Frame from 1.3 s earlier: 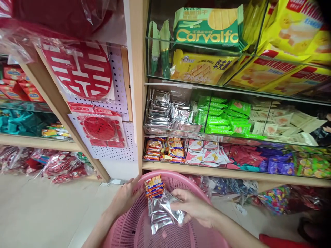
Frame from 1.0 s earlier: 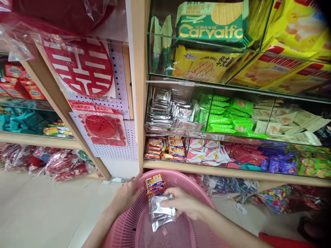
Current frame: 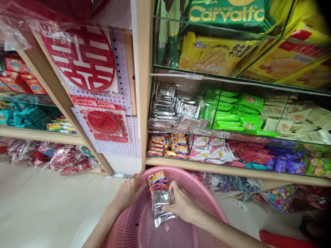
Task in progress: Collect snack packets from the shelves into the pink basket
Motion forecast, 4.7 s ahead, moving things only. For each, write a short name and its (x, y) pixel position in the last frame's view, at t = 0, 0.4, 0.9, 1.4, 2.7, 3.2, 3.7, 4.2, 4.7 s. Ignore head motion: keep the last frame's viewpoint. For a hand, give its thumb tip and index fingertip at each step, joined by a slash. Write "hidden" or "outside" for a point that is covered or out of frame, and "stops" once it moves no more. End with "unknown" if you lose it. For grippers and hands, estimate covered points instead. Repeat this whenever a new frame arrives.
pink plastic basket: (168, 216) (168, 215) (169, 211) (171, 191) hidden hidden (170, 184) (170, 206) (168, 209)
silver foil snack packet: hidden hidden hidden hidden hidden (168, 90) (178, 104) (171, 193) (168, 193)
right hand: (166, 209)/(170, 193) (173, 211)/(171, 193) (174, 213)/(170, 193) (177, 200)/(168, 191) (169, 86)/(174, 90) (175, 80)/(173, 81) (193, 102)/(196, 106) (180, 180)/(183, 187) (177, 182)/(180, 188)

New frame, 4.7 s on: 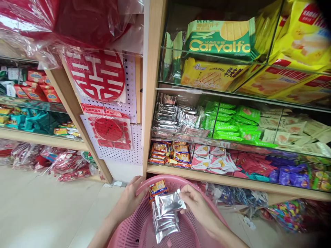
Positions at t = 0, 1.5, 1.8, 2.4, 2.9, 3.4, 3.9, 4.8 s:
silver foil snack packet: (170, 203) (167, 209) (165, 209) (164, 209) (166, 209) (165, 207) (163, 206) (163, 203)
right hand: (179, 191)/(181, 198) (175, 224)/(168, 208) (171, 221)/(166, 207) (171, 216)/(168, 206) (173, 207)/(173, 210) (165, 201)/(169, 209) (168, 199)/(177, 200) (164, 193)/(164, 182)

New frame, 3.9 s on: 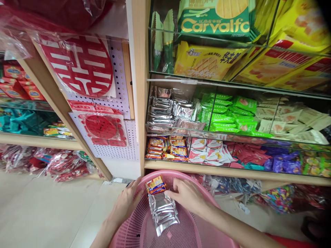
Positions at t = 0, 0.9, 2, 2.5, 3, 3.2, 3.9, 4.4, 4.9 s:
pink plastic basket: (170, 218) hidden hidden hidden (170, 189) (170, 200) (168, 217) stops
silver foil snack packet: hidden hidden hidden hidden (177, 93) (179, 107) (168, 190) (161, 199) (161, 198)
right hand: (166, 194)/(174, 194) (161, 189)/(160, 178) (170, 94)/(173, 91) (179, 90)/(178, 82) (182, 97)/(178, 98) (188, 111)/(185, 113) (168, 190)/(165, 189) (159, 200)/(161, 192) (165, 209)/(167, 190)

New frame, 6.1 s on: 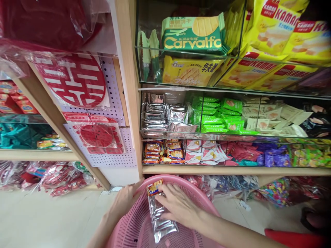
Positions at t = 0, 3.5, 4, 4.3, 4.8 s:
pink plastic basket: (168, 220) hidden hidden (167, 188) (169, 219)
silver foil snack packet: (156, 99) (156, 105) (156, 105) (157, 104) (194, 151)
right hand: (163, 218)/(161, 200) (156, 111)/(156, 101) (155, 112)/(156, 101) (156, 111)/(156, 96) (189, 163)/(191, 143)

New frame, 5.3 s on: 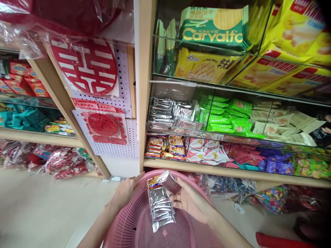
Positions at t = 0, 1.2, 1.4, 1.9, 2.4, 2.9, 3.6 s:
pink plastic basket: (165, 218) (167, 217) (167, 216) (171, 201) (171, 197) (172, 193) (174, 194)
silver foil snack packet: (170, 183) (163, 193) (163, 195) (160, 193) stops
right hand: (176, 178)/(168, 186) (164, 181)/(169, 195) (163, 180)/(173, 190) (164, 180)/(168, 180) (167, 182)/(170, 179) (156, 212)/(157, 195) (158, 213)/(157, 192)

